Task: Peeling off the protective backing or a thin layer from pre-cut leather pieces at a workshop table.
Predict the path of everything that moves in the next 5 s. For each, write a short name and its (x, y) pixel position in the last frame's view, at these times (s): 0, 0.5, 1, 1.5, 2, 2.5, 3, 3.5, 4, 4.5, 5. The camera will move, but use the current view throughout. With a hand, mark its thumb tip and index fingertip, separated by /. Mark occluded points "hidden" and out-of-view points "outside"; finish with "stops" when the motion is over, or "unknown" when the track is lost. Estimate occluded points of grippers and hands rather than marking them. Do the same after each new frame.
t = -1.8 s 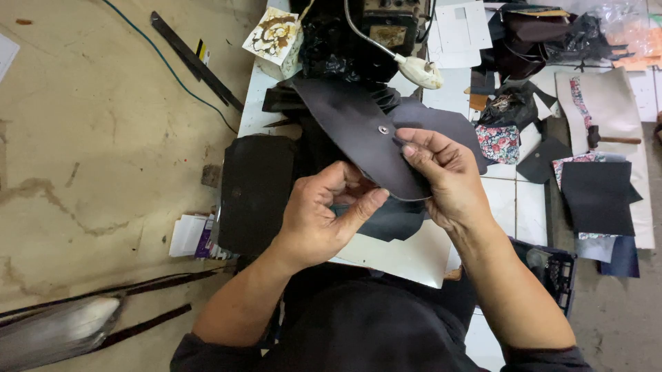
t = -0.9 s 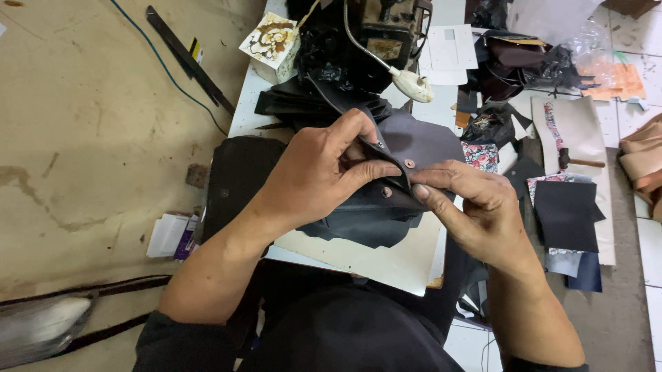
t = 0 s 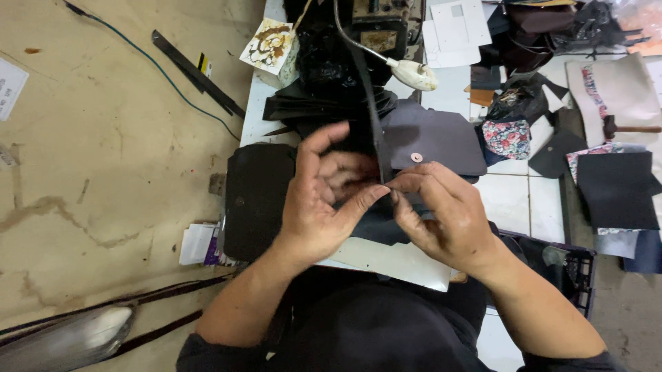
dark two-layer leather flap with metal snap: (375, 129) (364, 123) (362, 130) (370, 127) (371, 131) (361, 140) (358, 143) (364, 145) (363, 146) (369, 147) (368, 149)
left hand: (383, 193)/(344, 133) (378, 197)/(378, 180) (370, 177)/(377, 195) (384, 191)/(383, 207) (386, 202)/(378, 218) (369, 205)/(363, 225) (378, 218)/(368, 238) (384, 219)/(372, 238) (387, 221)/(379, 236) (392, 218)/(383, 236) (392, 219)/(375, 230)
right hand: (393, 194)/(395, 188) (385, 187)/(381, 170) (387, 201)/(379, 188) (394, 192)/(384, 196) (394, 200)/(389, 202) (381, 210)/(373, 209) (386, 220)/(378, 220) (393, 218)/(387, 218) (396, 222)/(384, 216) (406, 213)/(399, 217) (400, 209)/(389, 209)

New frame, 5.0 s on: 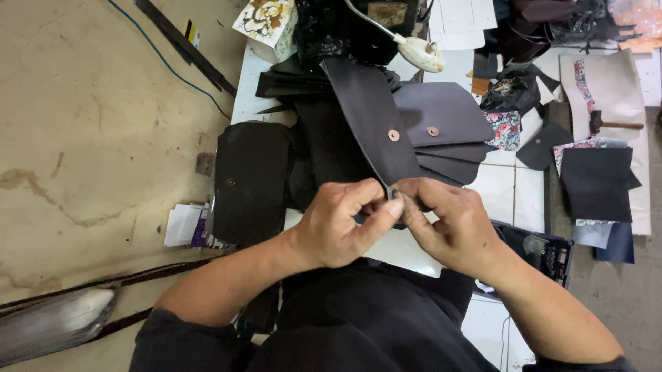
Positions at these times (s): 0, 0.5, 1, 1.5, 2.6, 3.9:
dark two-layer leather flap with metal snap: (374, 130) (370, 131) (345, 135) (326, 141) (322, 145) (336, 158)
left hand: (397, 204)/(378, 216) (387, 198)/(377, 221) (386, 204)/(370, 223) (383, 199)/(369, 219) (382, 201)/(367, 223) (395, 207)/(370, 230)
right hand: (405, 194)/(392, 194) (393, 207)/(386, 210) (399, 199)/(397, 204) (391, 201)/(387, 198) (395, 190)/(384, 185) (398, 237)/(416, 196)

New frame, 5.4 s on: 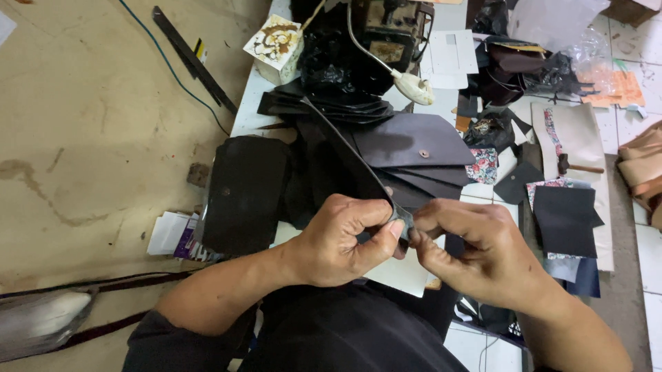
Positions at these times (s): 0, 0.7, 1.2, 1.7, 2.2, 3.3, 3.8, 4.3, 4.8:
dark two-layer leather flap with metal snap: (355, 165) (316, 157) (316, 151) (337, 150) (359, 156) (367, 186) (344, 166) (349, 167) (366, 125)
left hand: (404, 228)/(373, 248) (321, 226)/(305, 240) (332, 216)/(321, 231) (359, 209)/(351, 226) (392, 219)/(389, 243) (404, 254)/(390, 275) (343, 226)/(347, 228) (325, 222)/(339, 204) (370, 193)/(359, 156)
right hand: (413, 236)/(417, 244) (332, 224)/(338, 219) (347, 212)/(345, 213) (368, 219)/(383, 219) (389, 227)/(396, 249) (421, 256)/(429, 274) (394, 249)/(399, 255) (367, 239)/(381, 200) (384, 177)/(379, 179)

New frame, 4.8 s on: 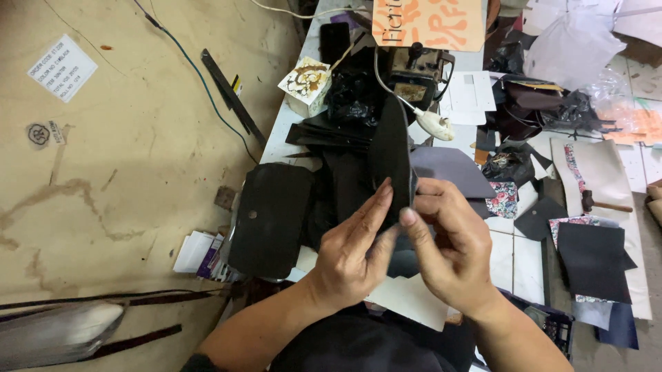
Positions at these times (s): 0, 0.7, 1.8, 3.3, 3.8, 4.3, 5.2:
dark two-layer leather flap with metal snap: (394, 165) (378, 174) (367, 192) (390, 193) (383, 186) (386, 209) (393, 218)
left hand: (396, 227)/(387, 193) (378, 216)/(383, 213) (348, 227)/(322, 242) (338, 209)/(344, 214) (365, 201)/(359, 214) (354, 213)/(345, 225) (391, 209)/(379, 216)
right hand: (410, 213)/(404, 215) (385, 230)/(400, 230) (428, 229)/(429, 231) (425, 214)/(412, 204) (390, 245)/(385, 200) (433, 210)/(424, 200) (397, 219)/(414, 224)

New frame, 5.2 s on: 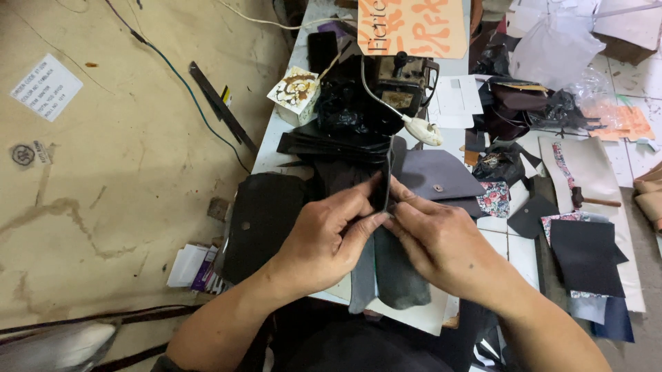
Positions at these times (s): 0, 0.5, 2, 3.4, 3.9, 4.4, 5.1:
dark two-layer leather flap with metal snap: (385, 227) (426, 205) (385, 233) (394, 246) (390, 261) (392, 242) (375, 244)
left hand: (382, 218)/(370, 226) (333, 202)/(332, 210) (354, 229)/(379, 196) (392, 223)/(393, 190) (375, 218)/(371, 235) (349, 209)/(359, 217) (373, 207)/(376, 173)
right hand: (388, 227)/(406, 232) (460, 201)/(444, 209) (401, 233)/(411, 234) (403, 217)/(414, 230) (427, 217)/(405, 200) (450, 208)/(443, 227) (412, 221)/(395, 195)

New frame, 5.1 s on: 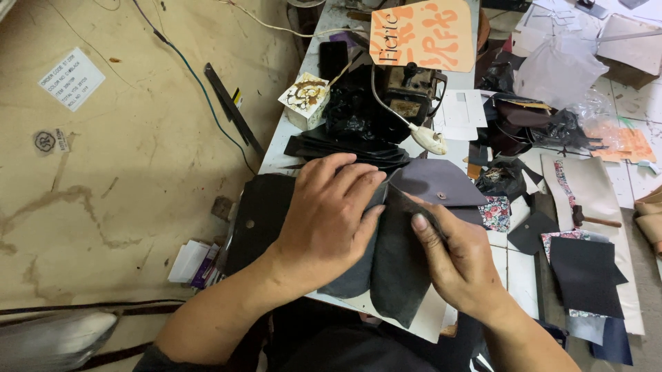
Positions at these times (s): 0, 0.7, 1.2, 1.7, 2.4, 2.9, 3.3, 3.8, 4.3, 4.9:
dark two-layer leather flap with metal snap: (381, 243) (377, 245) (378, 260) (376, 252) (375, 262) (375, 263) (390, 251) (401, 232) (392, 213) (403, 223)
left hand: (380, 207)/(385, 175) (373, 200)/(373, 195) (369, 217)/(373, 212) (361, 213)/(360, 211) (373, 237)/(352, 248) (376, 230)/(341, 239) (358, 221)/(319, 242) (230, 191)/(220, 233) (236, 181)/(210, 148) (395, 195)/(370, 171)
right hand: (418, 222)/(402, 197) (419, 227)/(407, 235) (433, 233)/(426, 247) (432, 223)/(421, 210) (394, 231)/(413, 219) (405, 228)/(419, 246) (439, 221)/(457, 244) (580, 207)/(575, 240) (554, 200)/(558, 185) (539, 211)/(527, 203)

